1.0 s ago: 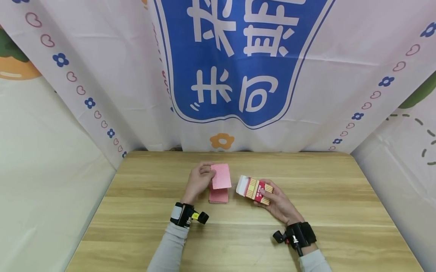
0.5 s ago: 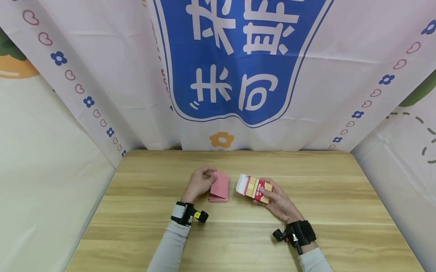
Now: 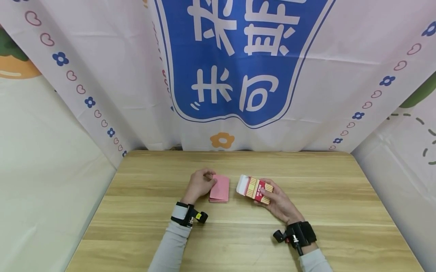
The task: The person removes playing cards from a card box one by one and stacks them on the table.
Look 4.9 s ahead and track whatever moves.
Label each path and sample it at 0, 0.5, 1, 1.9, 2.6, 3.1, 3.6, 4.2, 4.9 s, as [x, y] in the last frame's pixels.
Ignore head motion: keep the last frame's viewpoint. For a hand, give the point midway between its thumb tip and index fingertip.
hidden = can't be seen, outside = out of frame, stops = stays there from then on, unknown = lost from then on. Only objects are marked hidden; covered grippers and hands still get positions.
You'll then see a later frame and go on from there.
pink-backed playing card: hidden hidden hidden hidden hidden [246, 188] [245, 188] [241, 183] [235, 175]
left hand: [210, 177] [210, 179] [210, 179] [234, 182] [238, 188] [237, 193] [234, 191] [225, 183] [215, 173]

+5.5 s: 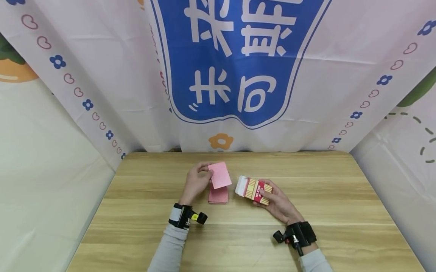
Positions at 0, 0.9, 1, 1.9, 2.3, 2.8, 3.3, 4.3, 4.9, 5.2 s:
pink-backed playing card: [219, 175] [218, 189] stops
left hand: [207, 168] [209, 177] [209, 178] [208, 180] [211, 176] [228, 180] [238, 190] [236, 193] [231, 191] [224, 182]

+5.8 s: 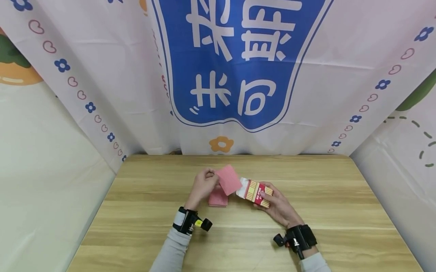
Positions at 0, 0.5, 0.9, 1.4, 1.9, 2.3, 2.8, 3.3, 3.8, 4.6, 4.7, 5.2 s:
pink-backed playing card: [229, 180] [216, 180] [214, 189] [214, 191] [215, 191] [215, 191] [212, 189] stops
left hand: [212, 175] [208, 171] [209, 177] [209, 180] [209, 183] [209, 182] [218, 178] [233, 186] [236, 190] [235, 194] [234, 194] [227, 190]

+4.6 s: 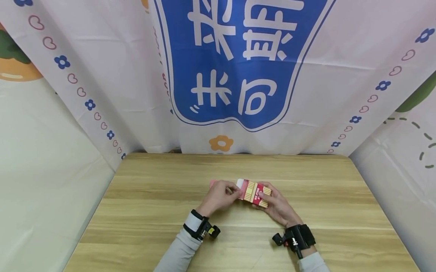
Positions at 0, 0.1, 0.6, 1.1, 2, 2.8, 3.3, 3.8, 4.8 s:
pink-backed playing card: [243, 190] [243, 189] [239, 187] [234, 182] [214, 180] [216, 188] [216, 190] [216, 190] hidden
left hand: [235, 193] [234, 193] [227, 189] [219, 179] [205, 169] [208, 179] [208, 181] [208, 181] [229, 181]

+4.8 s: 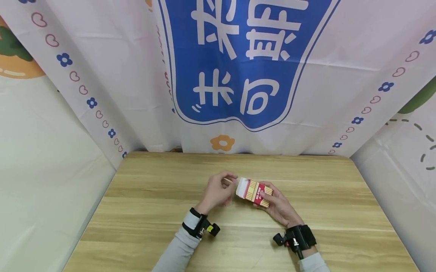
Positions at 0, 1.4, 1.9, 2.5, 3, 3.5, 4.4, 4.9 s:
pink-backed playing card: hidden [245, 187] [244, 187] [239, 182] [232, 175] [219, 178] [219, 188] [219, 189]
left hand: [230, 180] [237, 193] [233, 191] [225, 184] [215, 172] [207, 169] [208, 179] [208, 180]

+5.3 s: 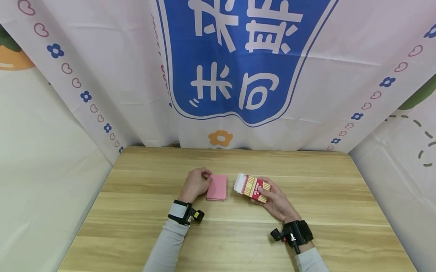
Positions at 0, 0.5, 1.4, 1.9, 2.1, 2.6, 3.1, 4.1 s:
pink-backed playing card: hidden hidden hidden hidden [244, 185] [242, 184] [239, 181] [227, 172]
left hand: [206, 176] [208, 173] [234, 184] [236, 189] [235, 189] [232, 187] [223, 181] [210, 171]

